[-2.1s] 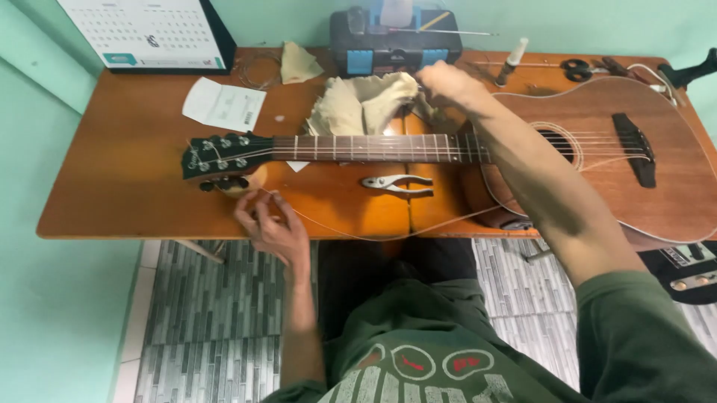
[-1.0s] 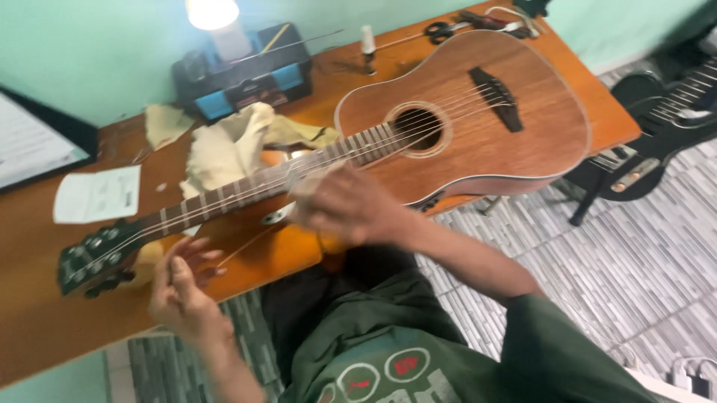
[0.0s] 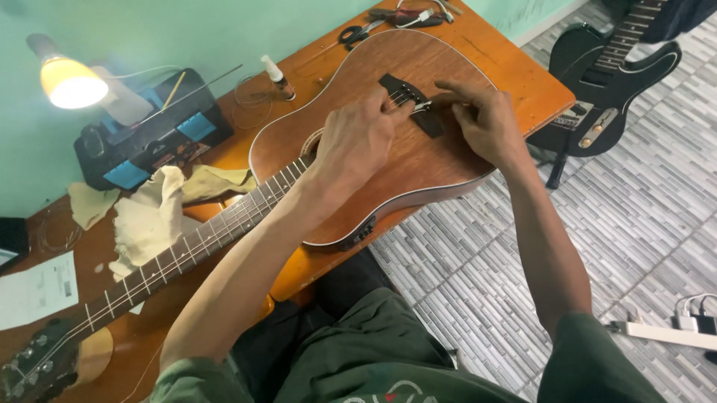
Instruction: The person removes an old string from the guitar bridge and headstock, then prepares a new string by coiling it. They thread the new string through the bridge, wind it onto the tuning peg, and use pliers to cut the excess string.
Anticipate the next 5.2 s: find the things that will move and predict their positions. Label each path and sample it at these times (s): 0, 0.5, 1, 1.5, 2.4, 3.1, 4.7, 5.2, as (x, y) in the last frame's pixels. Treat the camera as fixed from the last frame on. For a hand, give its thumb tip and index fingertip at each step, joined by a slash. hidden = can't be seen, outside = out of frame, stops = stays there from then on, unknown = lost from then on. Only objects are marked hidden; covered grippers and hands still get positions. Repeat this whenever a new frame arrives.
bronze guitar string: (269, 241) (269, 241) (269, 241) (269, 241) (269, 241) (269, 241) (269, 241) (288, 290)
small clear-handled screwdriver: (412, 109) (412, 118) (412, 114) (417, 117) (419, 123) (177, 310) (193, 277) (178, 287)
left hand: (380, 123)/(412, 110) (397, 138)/(401, 128) (399, 135)/(402, 124) (414, 125)/(402, 134) (408, 154)/(410, 129) (162, 327)/(164, 313) (185, 288)/(181, 279) (179, 292)/(170, 290)
right hand: (454, 112)/(434, 83) (464, 107)/(432, 102) (463, 113)/(431, 104) (464, 113)/(430, 106) (429, 112)/(430, 105) (452, 98)/(447, 97) unknown

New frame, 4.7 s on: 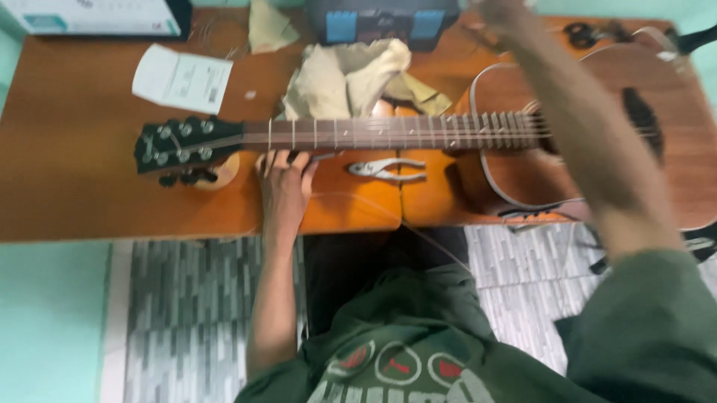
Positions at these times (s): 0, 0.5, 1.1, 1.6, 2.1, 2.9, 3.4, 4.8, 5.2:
bronze guitar string: (398, 221) (397, 222) (432, 301) (419, 266) (454, 262) (425, 289) (418, 281) (475, 271) (477, 272)
small clear-handled screwdriver: (317, 158) (313, 158) (303, 169) stops
left hand: (310, 163)/(310, 153) (316, 164)/(311, 157) (471, 321)/(463, 274) (307, 294)/(318, 306) (343, 328)/(360, 332) (427, 276)/(444, 288) (422, 269)/(430, 290) (450, 277)/(466, 295) (457, 278)/(476, 287)

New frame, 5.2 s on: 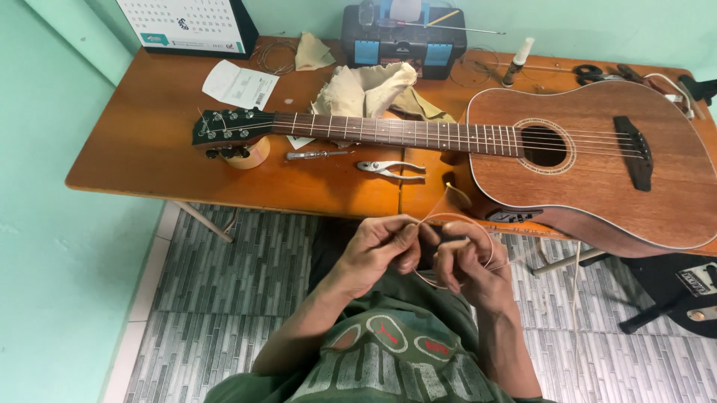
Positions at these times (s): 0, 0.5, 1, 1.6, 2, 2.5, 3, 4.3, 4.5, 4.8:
bronze guitar string: (450, 249) (443, 247) (430, 202) (434, 203) (437, 198) (433, 193) (428, 193) (431, 233) (427, 243) (433, 242)
left hand: (417, 226)/(433, 238) (413, 216)/(428, 240) (384, 202)/(399, 214) (381, 200)/(396, 211) (397, 224)/(407, 226) (392, 214)/(400, 209) (379, 205)/(393, 203) (407, 238)/(419, 246) (402, 241)/(412, 256) (401, 241)/(411, 258)
right hand: (470, 243)/(439, 233) (486, 217)/(457, 231) (517, 230)/(505, 200) (486, 240)/(468, 220) (504, 237)/(491, 213) (489, 246)/(461, 247) (481, 242)/(449, 249) (437, 249)/(455, 229) (456, 247)/(466, 220) (487, 227)/(476, 232)

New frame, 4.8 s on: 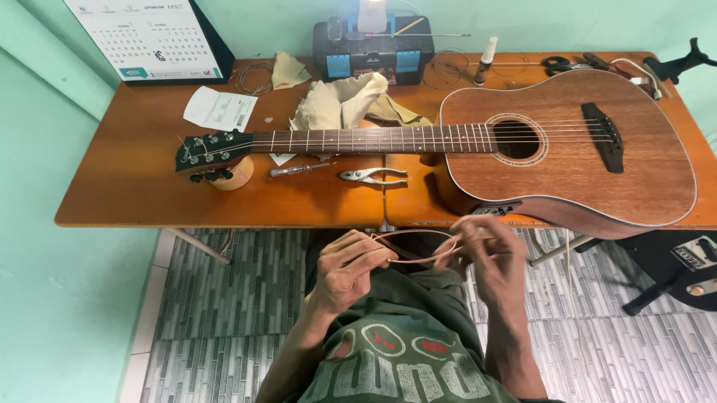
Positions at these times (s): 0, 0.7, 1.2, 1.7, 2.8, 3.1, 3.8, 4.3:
bronze guitar string: (414, 246) (358, 207) (370, 213) (391, 218) (390, 229) (393, 234) (402, 258) (411, 246)
left hand: (381, 249)/(394, 264) (317, 206)/(330, 203) (330, 211)/(341, 207) (351, 216)/(363, 211) (350, 215)/(358, 207) (352, 216)/(365, 213) (388, 241)/(395, 231) (381, 235)/(392, 239)
right hand: (465, 226)/(456, 232) (567, 207)/(596, 182) (551, 212)/(544, 188) (475, 209)/(470, 198) (499, 220)/(479, 220) (479, 233)/(445, 234) (438, 255)/(432, 237) (450, 236)/(444, 239)

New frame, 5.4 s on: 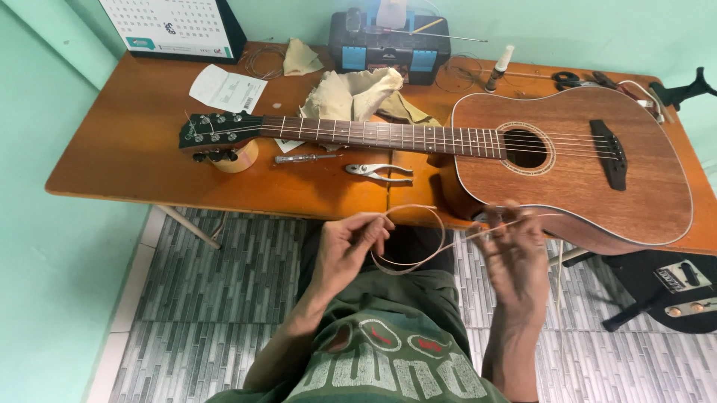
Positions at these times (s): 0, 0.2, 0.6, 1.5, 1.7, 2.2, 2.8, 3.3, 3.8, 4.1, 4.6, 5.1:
bronze guitar string: (408, 238) (391, 206) (379, 207) (429, 241) (425, 239) (411, 226) (411, 245) (411, 241) (399, 222) (413, 237) (401, 250) (398, 250)
left hand: (381, 222)/(392, 227) (353, 205)/(369, 210) (347, 203)/(363, 205) (398, 236)/(408, 235) (396, 232)/(405, 238) (377, 215)/(391, 216) (393, 230)/(404, 224) (381, 221)/(395, 223) (363, 208)/(377, 208) (381, 216)/(390, 213) (393, 232)/(405, 227) (401, 238)/(402, 237)
right hand: (512, 223)/(523, 214) (544, 219)/(556, 199) (484, 223)/(507, 207) (463, 231)/(463, 205) (476, 226)/(485, 194) (490, 222)/(559, 210) (445, 233)/(413, 215) (495, 229)/(483, 194) (468, 216)/(470, 198) (471, 221)/(491, 209) (426, 226)/(400, 240) (417, 235)/(412, 236)

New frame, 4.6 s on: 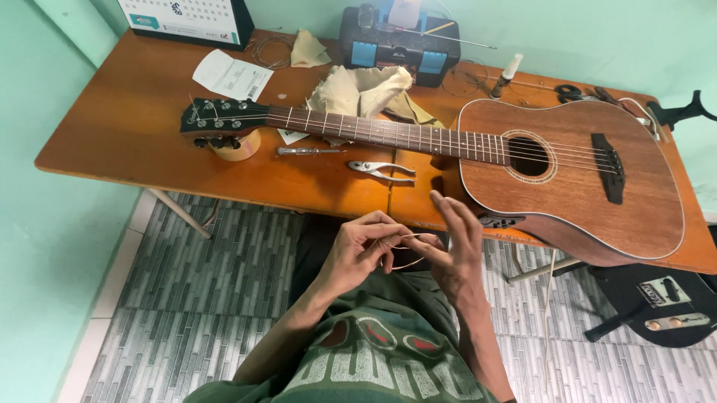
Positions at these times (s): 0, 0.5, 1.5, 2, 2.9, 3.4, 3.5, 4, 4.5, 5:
bronze guitar string: (406, 251) (402, 250) (396, 252) (404, 247) (414, 261) (413, 233) (415, 233) (403, 275) (413, 257) (410, 253)
left hand: (399, 232)/(411, 227) (407, 239)/(407, 238) (395, 234)/(396, 229) (390, 224)/(397, 222) (400, 237)/(409, 237) (391, 224)/(398, 221) (390, 223)/(397, 220) (395, 249)/(414, 268) (409, 243)/(406, 237) (387, 228)/(402, 228)
right hand: (431, 228)/(404, 240) (421, 236)/(415, 237) (420, 256)/(429, 229) (432, 233)/(442, 198) (421, 230)/(422, 232) (434, 239)/(476, 232) (437, 230)/(493, 201) (411, 242)/(404, 241) (422, 228)/(412, 220) (433, 228)/(428, 215)

